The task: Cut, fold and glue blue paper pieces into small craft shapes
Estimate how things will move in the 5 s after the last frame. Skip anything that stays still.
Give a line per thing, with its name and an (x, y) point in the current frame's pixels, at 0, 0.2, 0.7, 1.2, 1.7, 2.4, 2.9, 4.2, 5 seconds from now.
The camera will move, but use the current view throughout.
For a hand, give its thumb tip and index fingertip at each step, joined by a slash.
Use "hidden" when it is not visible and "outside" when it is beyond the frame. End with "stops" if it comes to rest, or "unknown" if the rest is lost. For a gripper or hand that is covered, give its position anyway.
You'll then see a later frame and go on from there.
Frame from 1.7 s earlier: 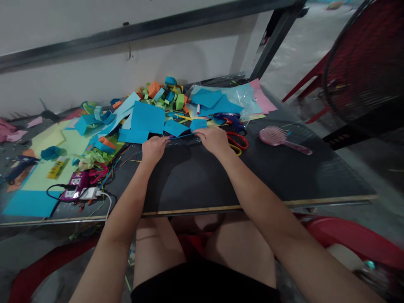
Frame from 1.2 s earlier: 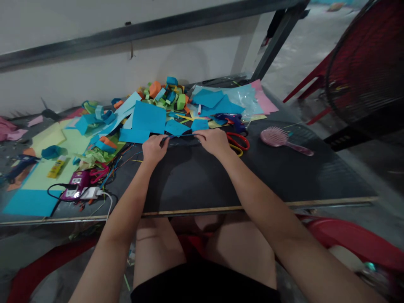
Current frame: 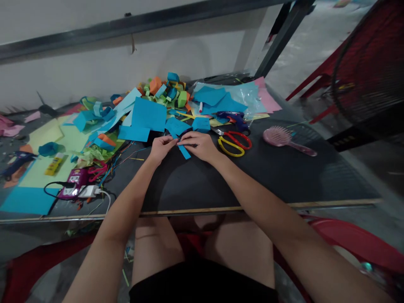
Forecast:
narrow blue paper strip: (180, 146) (181, 140) (182, 142) (181, 140) (185, 141) (178, 135) stops
left hand: (179, 140)/(175, 146) (180, 143)/(178, 149) (181, 146)/(181, 151) (184, 149)/(182, 152) (180, 147)/(177, 153) (171, 133)/(171, 137) (171, 133)/(171, 139) stops
right hand: (182, 145)/(176, 147) (179, 143)/(181, 147) (179, 142)/(183, 141) (179, 142)/(181, 138) (184, 136)/(189, 142) (184, 136)/(185, 140) (183, 137)/(184, 140) (186, 133)/(185, 139) (186, 133)/(185, 139)

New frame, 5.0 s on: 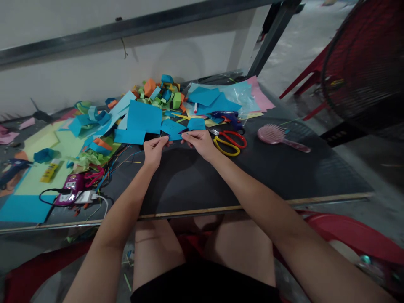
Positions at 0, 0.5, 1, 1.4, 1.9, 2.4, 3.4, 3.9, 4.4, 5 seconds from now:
left hand: (168, 136)/(170, 141) (168, 135)/(168, 132) (164, 138)/(165, 142) (171, 137)/(172, 143) (173, 139)/(175, 144) (168, 136)/(169, 139) (173, 143)/(174, 138) (172, 141)/(172, 136) (165, 134)/(163, 132) (161, 131)/(162, 143)

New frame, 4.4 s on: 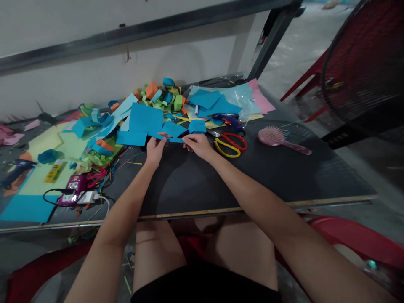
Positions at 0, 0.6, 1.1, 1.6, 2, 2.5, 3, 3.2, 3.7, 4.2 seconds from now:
narrow blue paper strip: (170, 140) (171, 136) (177, 144) (174, 144) (171, 144) (176, 141) stops
left hand: (167, 135)/(165, 134) (163, 133)/(163, 145) (173, 140)/(169, 148) (165, 134)/(168, 136) (166, 134)/(169, 137) (173, 139)/(172, 136) (176, 147)/(176, 142) (178, 146)/(177, 140) (179, 149)/(176, 140) (181, 152)/(178, 141)
right hand: (182, 138)/(184, 147) (183, 137)/(179, 138) (180, 141)/(178, 143) (178, 150)/(173, 143) (176, 152)/(175, 150) (175, 149)/(177, 152) (177, 143)/(181, 148) (178, 142)/(182, 148) (178, 145)/(179, 143) (178, 143)/(180, 144)

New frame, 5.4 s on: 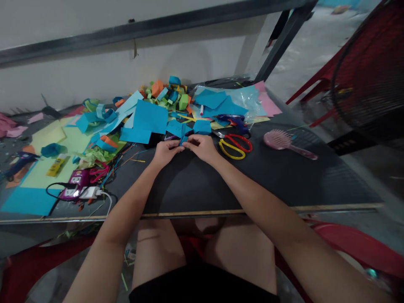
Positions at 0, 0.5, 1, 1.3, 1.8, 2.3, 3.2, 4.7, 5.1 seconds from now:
left hand: (184, 149)/(183, 145) (183, 148)/(184, 143) (184, 146)/(181, 140) (183, 143)/(180, 143) (183, 145)/(178, 145) (180, 144)/(175, 130) (182, 144)/(179, 136) stops

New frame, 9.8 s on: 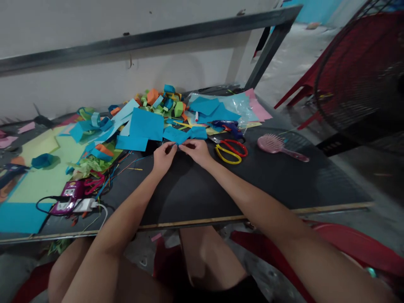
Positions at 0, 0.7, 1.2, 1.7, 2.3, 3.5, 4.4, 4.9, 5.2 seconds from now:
left hand: (176, 146)/(176, 145) (182, 150)/(181, 146) (180, 147)/(179, 144) (176, 148)/(175, 149) (177, 149)/(179, 153) (176, 148)/(179, 153) (178, 151)/(180, 144) stops

